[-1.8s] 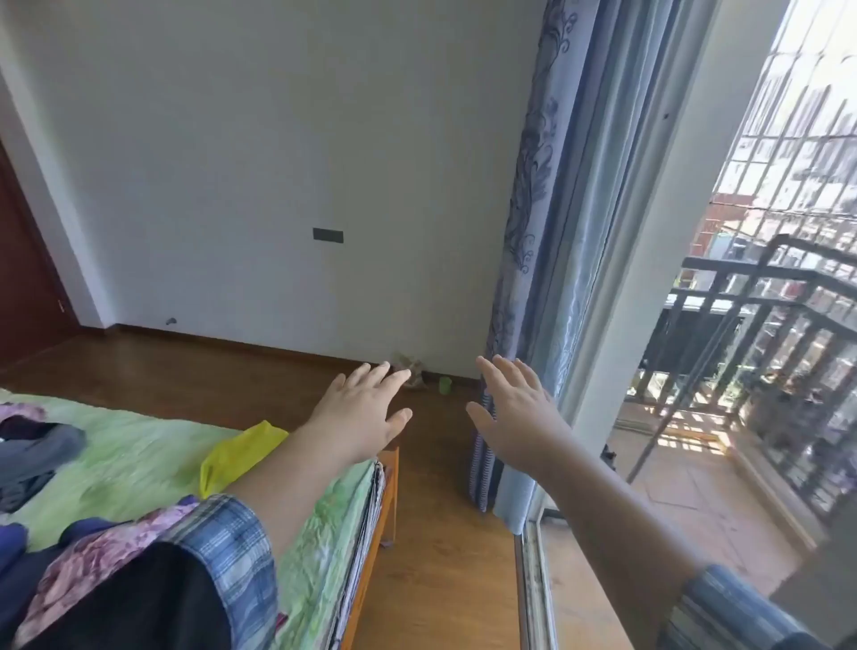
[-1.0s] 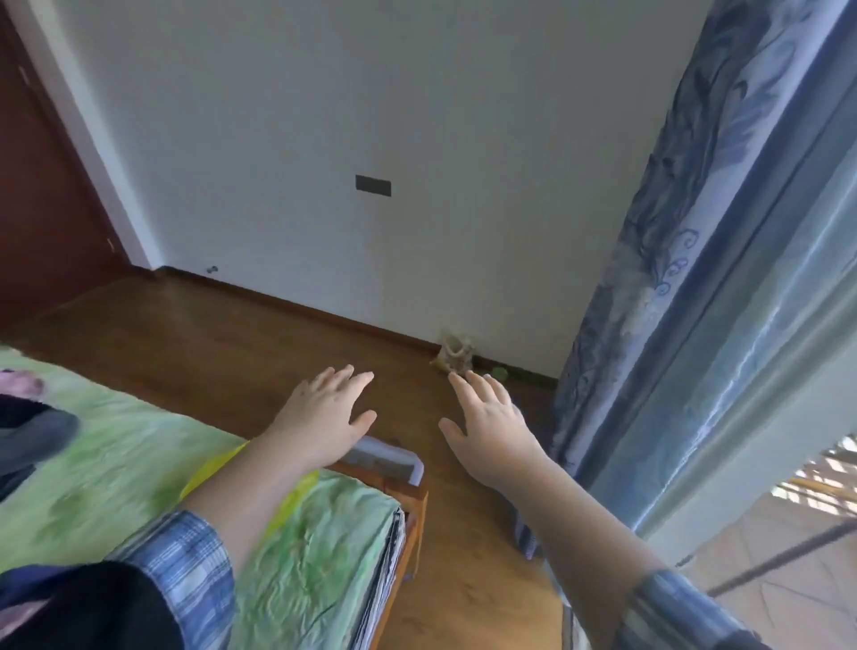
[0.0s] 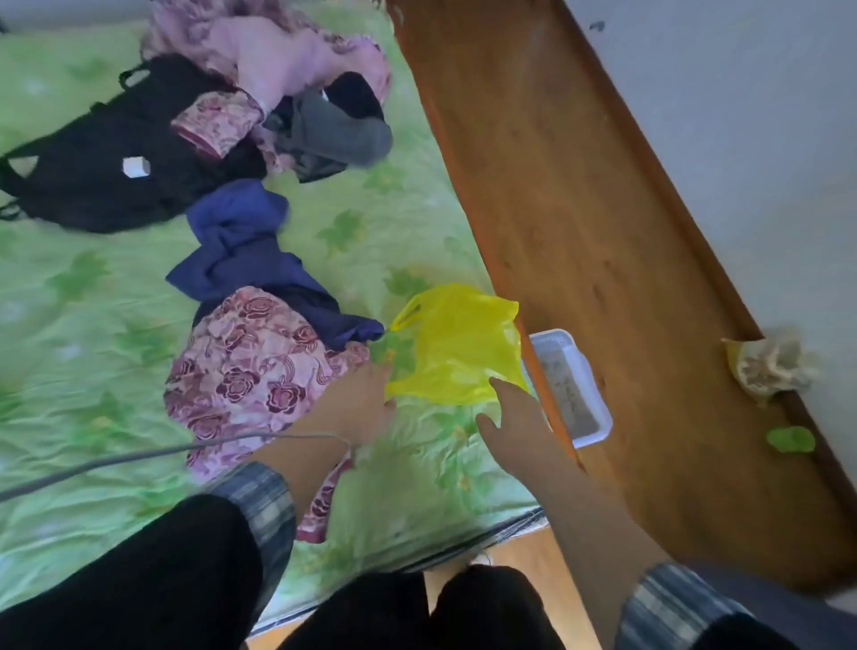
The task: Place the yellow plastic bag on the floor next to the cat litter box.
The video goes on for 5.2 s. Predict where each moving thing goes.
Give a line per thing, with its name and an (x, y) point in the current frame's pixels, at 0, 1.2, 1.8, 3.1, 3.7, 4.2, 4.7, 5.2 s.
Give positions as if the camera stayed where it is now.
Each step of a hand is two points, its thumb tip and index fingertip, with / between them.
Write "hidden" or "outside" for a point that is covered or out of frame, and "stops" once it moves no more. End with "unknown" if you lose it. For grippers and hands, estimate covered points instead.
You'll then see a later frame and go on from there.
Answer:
yellow plastic bag: (458, 344) (425, 352) (304, 370) (461, 350) (461, 375) (738, 524) outside outside
left hand: (392, 398)/(387, 365) (391, 348)/(402, 347) (232, 399)/(261, 419) (333, 332)/(351, 312) (344, 297)/(353, 290) (669, 494)/(695, 491) outside outside
right hand: (481, 413)/(493, 376) (494, 341)/(484, 333) (340, 311)/(413, 292) (575, 373)/(569, 348) (553, 483)/(532, 408) outside outside outside

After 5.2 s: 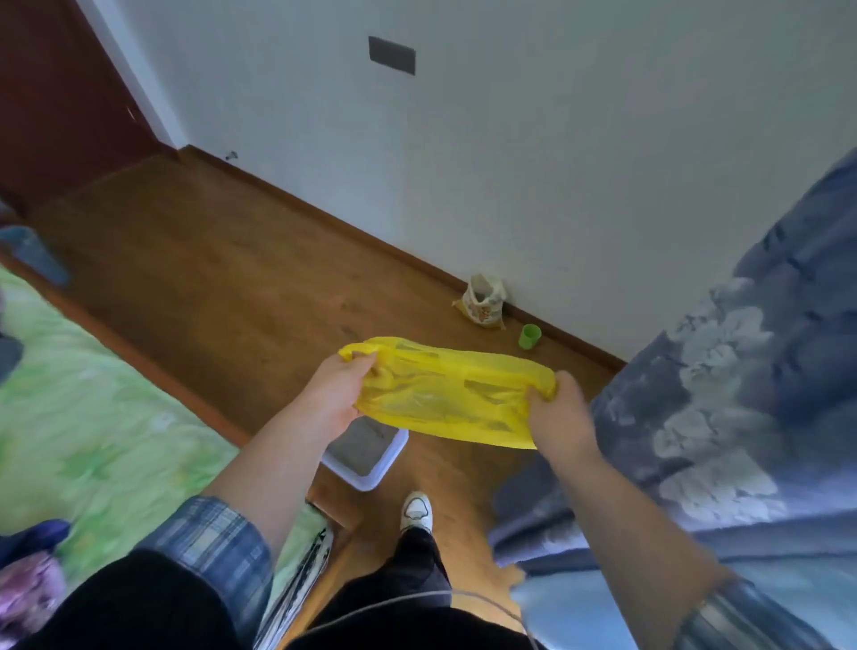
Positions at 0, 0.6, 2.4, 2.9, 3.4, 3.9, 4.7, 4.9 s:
yellow plastic bag: (450, 393) (410, 251) (264, 231) (367, 252) (429, 346) (424, 412) (438, 456) (436, 446)
left hand: (375, 354)/(386, 355) (361, 223)/(367, 226) unknown
right hand: (533, 390)/(540, 390) (461, 215)/(460, 225) (219, 186)/(230, 200) (321, 250)/(327, 256) (387, 355)/(391, 352) (396, 426)/(390, 431) (417, 465)/(408, 491) (421, 463)/(427, 474)

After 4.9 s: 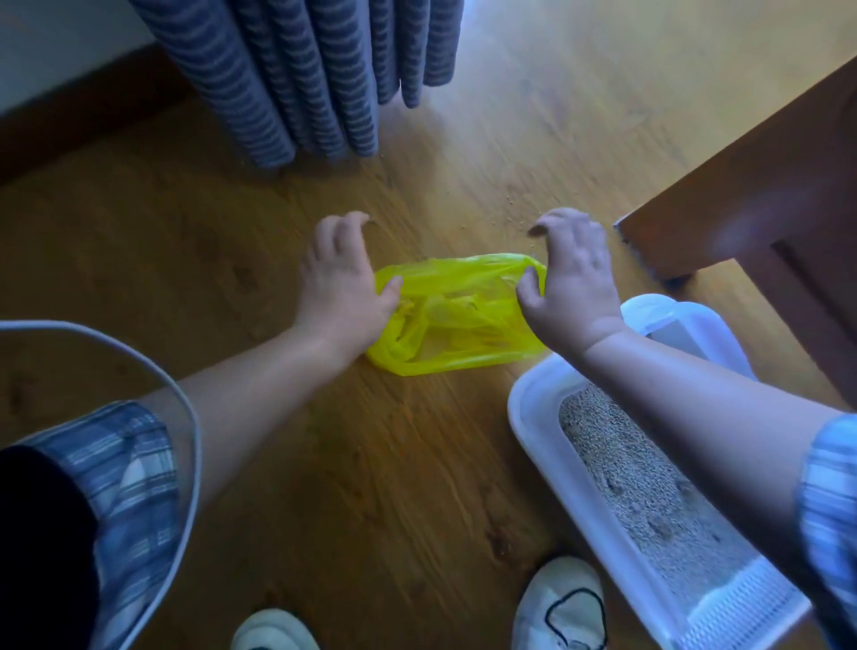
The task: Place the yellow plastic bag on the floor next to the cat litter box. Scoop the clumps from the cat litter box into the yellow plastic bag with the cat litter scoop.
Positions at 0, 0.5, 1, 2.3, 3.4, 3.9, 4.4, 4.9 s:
yellow plastic bag: (458, 314) (454, 333) (460, 317) stops
left hand: (394, 278)/(365, 226) (426, 343)/(431, 338) (431, 329)/(417, 325) unknown
right hand: (530, 273)/(529, 233) (497, 319)/(470, 297) (509, 328)/(498, 304) unknown

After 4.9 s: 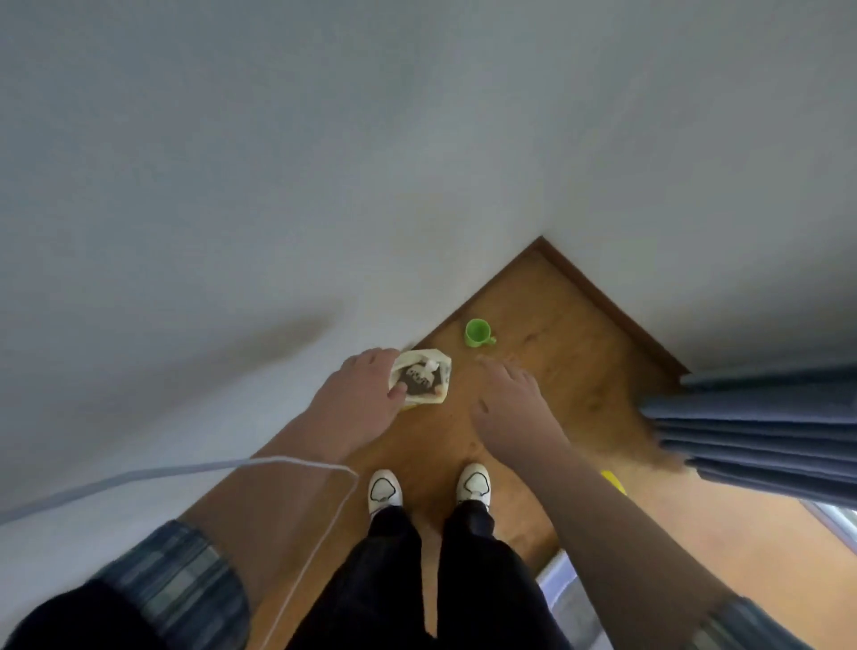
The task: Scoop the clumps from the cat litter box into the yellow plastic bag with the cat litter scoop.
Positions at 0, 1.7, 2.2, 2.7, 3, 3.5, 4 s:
white slotted cat litter scoop: (423, 374) (429, 376) (518, 414) outside outside outside outside
left hand: (403, 377)/(397, 346) (410, 392)/(412, 401) (445, 398)/(451, 385) (838, 533)/(841, 516) outside outside outside
right hand: (482, 397)/(480, 355) (462, 394)/(459, 377) (610, 467)/(615, 449) outside outside outside outside

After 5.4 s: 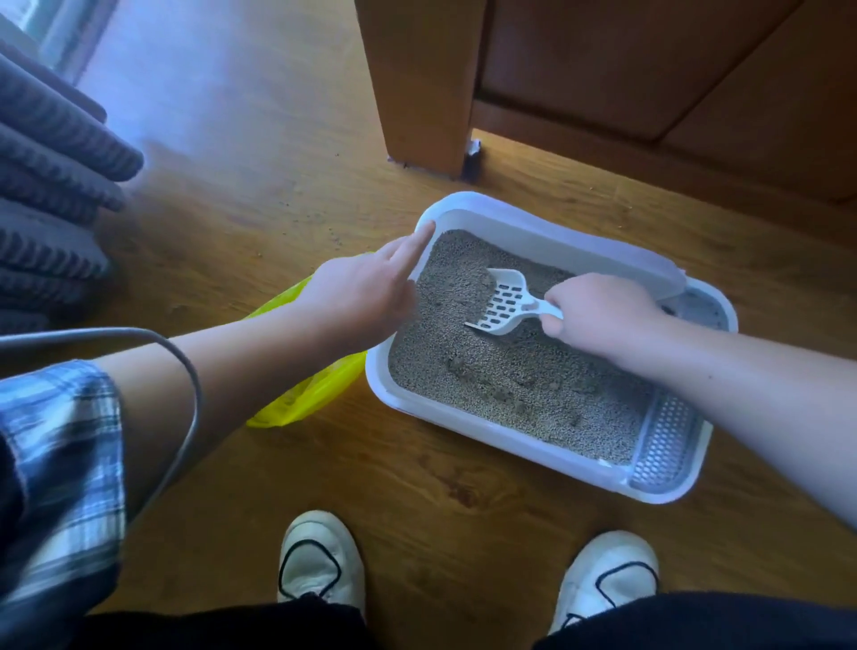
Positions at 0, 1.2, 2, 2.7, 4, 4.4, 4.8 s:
white slotted cat litter scoop: (512, 304) (496, 303) (451, 267) (291, 326) (588, 377) (577, 391) (543, 396)
left hand: (409, 276)/(427, 212) (413, 287)/(428, 217) (335, 263)/(357, 217) (209, 321)/(229, 271) (420, 295)/(423, 212) stops
right hand: (549, 313)/(567, 319) (552, 332)/(557, 339) (522, 305)/(510, 288) (367, 310)/(352, 314) (628, 375)/(646, 378) (621, 393)/(641, 399) (585, 408)/(608, 416)

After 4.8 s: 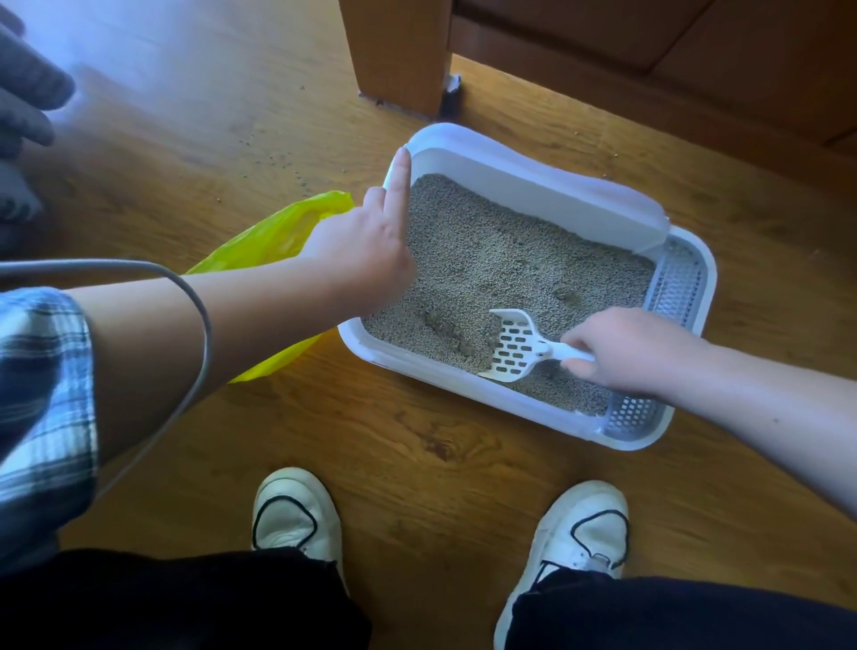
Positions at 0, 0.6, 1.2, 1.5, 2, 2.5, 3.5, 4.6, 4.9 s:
white slotted cat litter scoop: (522, 347) (466, 331) (448, 320) (457, 311) (464, 295) (468, 286) (481, 268) (252, 251) (302, 139)
left hand: (397, 238)/(397, 142) (409, 232)/(399, 139) (403, 231)/(393, 142) (403, 232)/(397, 143) (404, 229)/(397, 142) (402, 228)/(395, 145) (401, 218)/(399, 140) (154, 284)/(140, 219) (240, 244)/(233, 175)
right hand: (564, 357)/(586, 365) (497, 347)/(518, 354) (495, 344)/(507, 351) (514, 337)/(526, 347) (519, 328)/(527, 339) (521, 324)/(522, 329) (546, 312)/(541, 311) (347, 243)/(318, 233) (381, 193)/(382, 204)

